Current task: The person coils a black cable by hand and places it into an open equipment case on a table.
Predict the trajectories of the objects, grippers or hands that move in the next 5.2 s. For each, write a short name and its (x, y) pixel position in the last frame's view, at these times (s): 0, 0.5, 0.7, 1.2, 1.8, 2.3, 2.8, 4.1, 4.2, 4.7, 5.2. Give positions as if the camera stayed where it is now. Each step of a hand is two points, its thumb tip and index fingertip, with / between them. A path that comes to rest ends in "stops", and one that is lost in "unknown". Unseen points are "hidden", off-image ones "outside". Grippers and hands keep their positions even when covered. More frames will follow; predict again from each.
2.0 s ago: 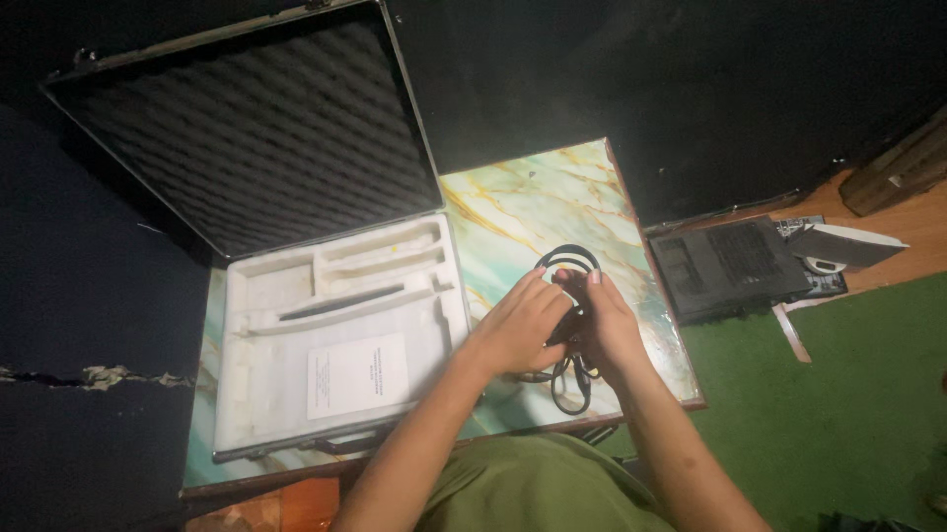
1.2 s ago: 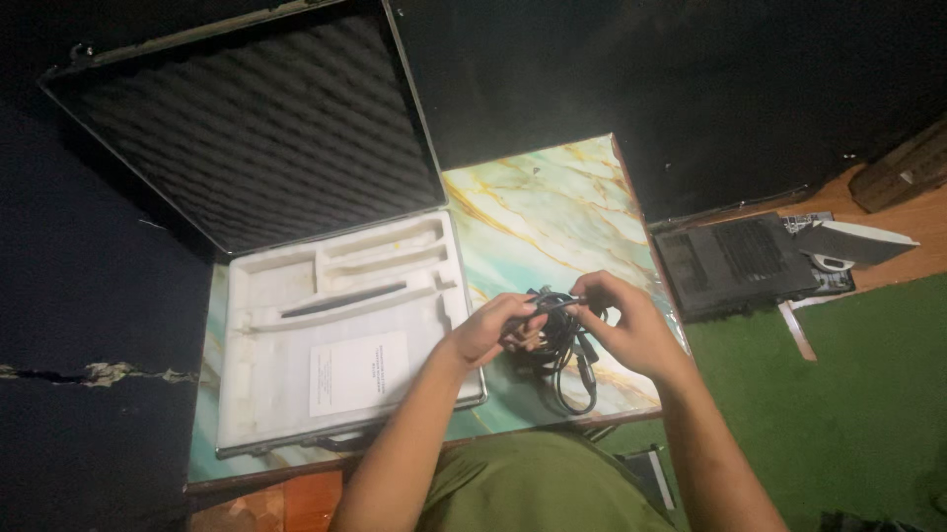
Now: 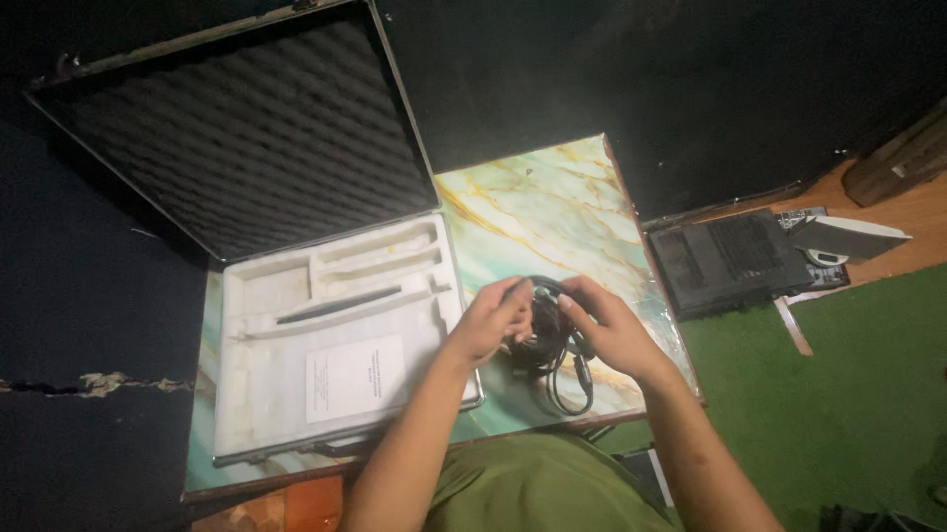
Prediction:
coiled black power cable: (542, 307) (527, 278) (528, 272) (525, 252) (518, 237) (488, 233) (449, 210) (523, 247) (529, 251) (533, 256) (530, 266)
tangled black cable bundle: (553, 359) (553, 359) (553, 359) (553, 359) (553, 359) (553, 359) (532, 328) (533, 319) stops
left hand: (531, 285)/(537, 299) (491, 255)/(495, 279) (490, 258)/(499, 280) (474, 248)/(489, 275) (488, 259)/(506, 272) (449, 245)/(475, 263) (392, 231)/(423, 248) (483, 255)/(498, 276) (484, 254)/(501, 278) (491, 258)/(507, 277) (483, 255)/(503, 279)
right hand: (563, 306)/(558, 302) (559, 297)/(554, 300) (572, 280)/(561, 273) (581, 246)/(568, 225) (555, 223)/(545, 189) (593, 248)/(580, 245) (565, 314)/(565, 292) (578, 279)/(570, 275) (577, 285)/(570, 275) (605, 278)/(608, 225) (576, 253)/(561, 223)

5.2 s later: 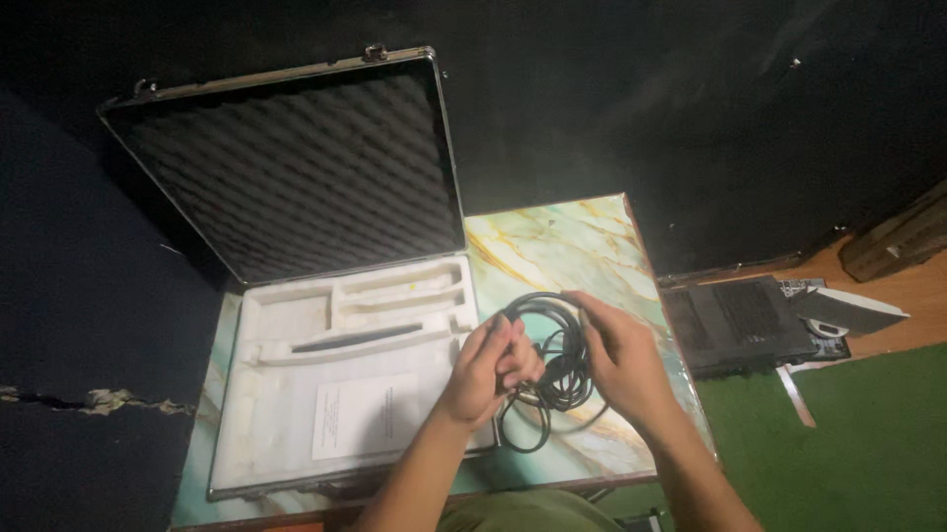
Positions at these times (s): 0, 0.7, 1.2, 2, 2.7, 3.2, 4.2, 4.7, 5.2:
coiled black power cable: (543, 331) (550, 305) (567, 309) (565, 312) (550, 317) (541, 325) (552, 325) (553, 323) (551, 332)
left hand: (499, 317)/(516, 342) (505, 306)/(541, 300) (527, 318)/(557, 328) (524, 320)/(547, 340) (517, 317)/(508, 283) (512, 307)/(524, 311) (511, 311)/(532, 325) (513, 315)/(534, 320) (522, 315)/(524, 299)
right hand: (586, 321)/(573, 292) (571, 322)/(573, 297) (591, 312)/(595, 289) (587, 315)/(590, 293) (567, 329)/(570, 316) (550, 342)/(576, 309) (570, 323)/(573, 329) (573, 323)/(571, 331) (576, 328)/(569, 335)

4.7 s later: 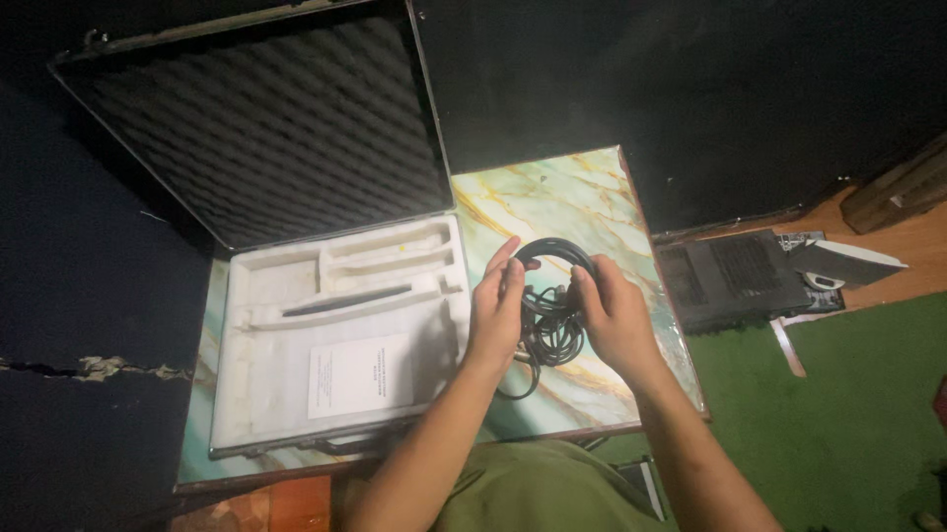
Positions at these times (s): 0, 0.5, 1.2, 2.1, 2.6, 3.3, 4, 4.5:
coiled black power cable: (555, 273) (553, 283) (545, 311) (552, 303) (546, 308) (547, 299) stops
left hand: (513, 266)/(535, 270) (522, 266)/(525, 248) (521, 280)/(511, 274) (526, 274)/(544, 274) (512, 272)/(532, 295) (509, 272)/(529, 290) (535, 288)/(538, 286) (540, 303)/(535, 297)
right hand: (576, 273)/(573, 281) (579, 278)/(572, 284) (558, 326)/(531, 277) (554, 299)/(543, 264) (544, 318)/(543, 297) (569, 293)/(557, 280) (573, 282)/(566, 269) (575, 284)/(565, 273)

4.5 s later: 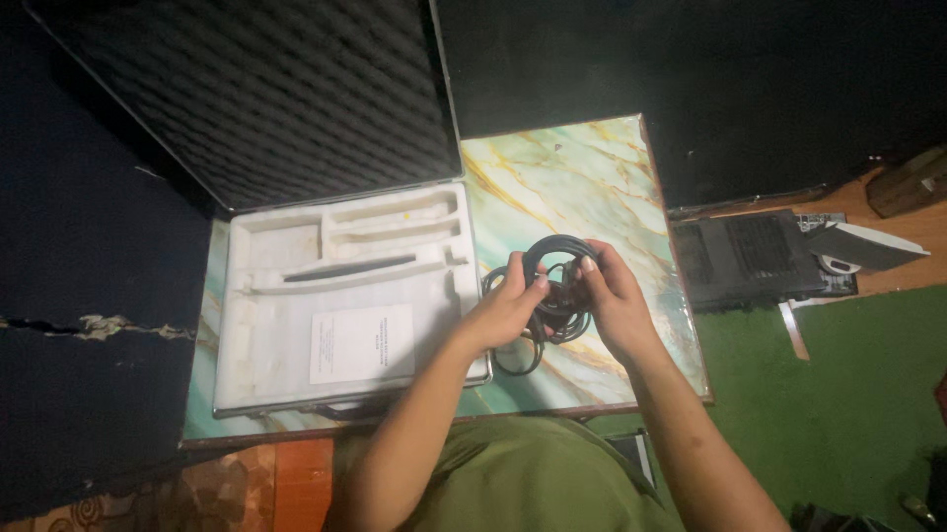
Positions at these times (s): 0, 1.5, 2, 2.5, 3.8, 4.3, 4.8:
coiled black power cable: (561, 275) (272, 354) (266, 336) (260, 297) (246, 229) (277, 234) (291, 239)
left hand: (546, 278)/(541, 272) (270, 379)/(262, 351) (266, 356)/(256, 336) (235, 296)/(259, 294) (215, 226)/(246, 230) (264, 231)/(285, 238) (297, 248)/(292, 252)
right hand: (584, 261)/(575, 249) (286, 336)/(286, 306) (274, 344)/(288, 326) (268, 298)/(275, 283) (258, 231)/(271, 220) (283, 241)/(291, 212) (285, 234)/(286, 218)

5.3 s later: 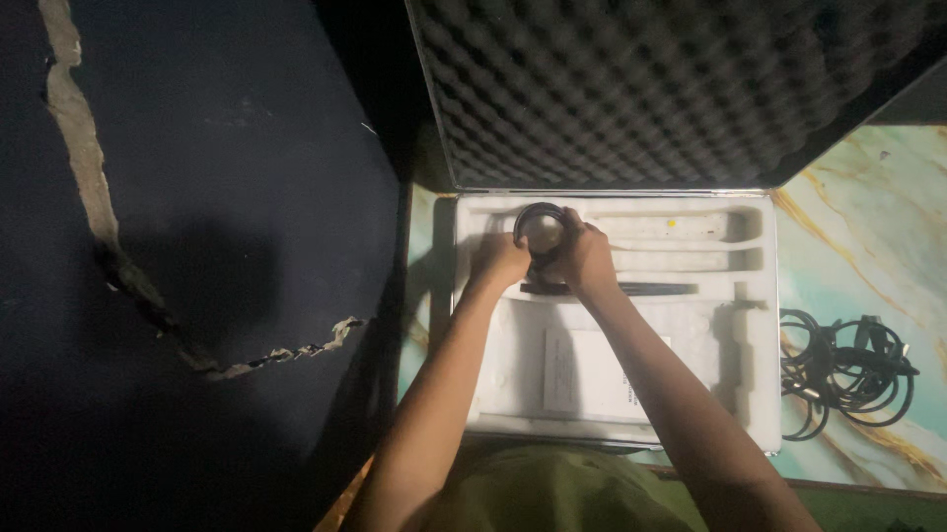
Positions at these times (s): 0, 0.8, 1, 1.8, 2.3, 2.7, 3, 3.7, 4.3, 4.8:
left hand: (525, 239)/(515, 249) (524, 244)/(508, 216) (517, 234)/(516, 217) (525, 242)/(518, 220) (530, 250)/(524, 230) (540, 258)/(522, 229) (535, 253)/(516, 221) (566, 298)/(559, 254) (649, 425)/(645, 413) (768, 494)/(750, 503)
right hand: (544, 265)/(563, 219) (546, 275)/(566, 211) (557, 265)/(565, 219) (563, 265)/(574, 247) (570, 258)/(569, 239) (557, 266)/(574, 242) (559, 271)/(567, 243) (630, 312)/(640, 274) (887, 454)/(880, 419) outside

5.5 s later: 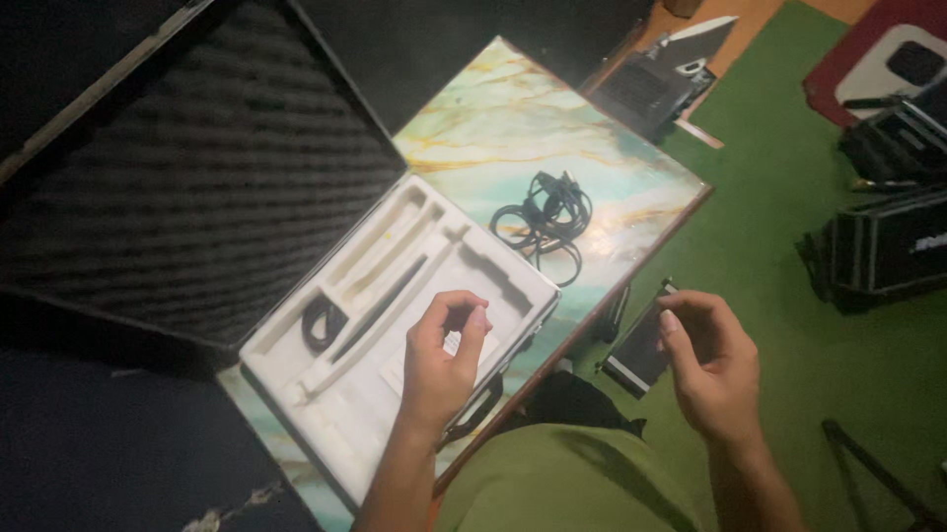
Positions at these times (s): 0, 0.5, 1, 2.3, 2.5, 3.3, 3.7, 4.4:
tangled black cable bundle: (549, 219) (549, 219) (549, 219) (572, 166) (583, 152) (595, 135) (589, 149) (579, 143)
left hand: (481, 311)/(481, 305) (571, 224)/(566, 223) (574, 185)/(566, 180) (566, 148)/(559, 149) (584, 112)/(574, 112) (597, 48)/(591, 42) (569, 113)/(561, 127) (607, 136)/(604, 146)
right hand: (664, 322)/(662, 306) (688, 228)/(683, 216) (655, 170)/(650, 162) (614, 158)/(605, 149) (630, 132)/(618, 119) (656, 67)/(646, 45) (660, 62)/(648, 40) (627, 71)/(616, 60)

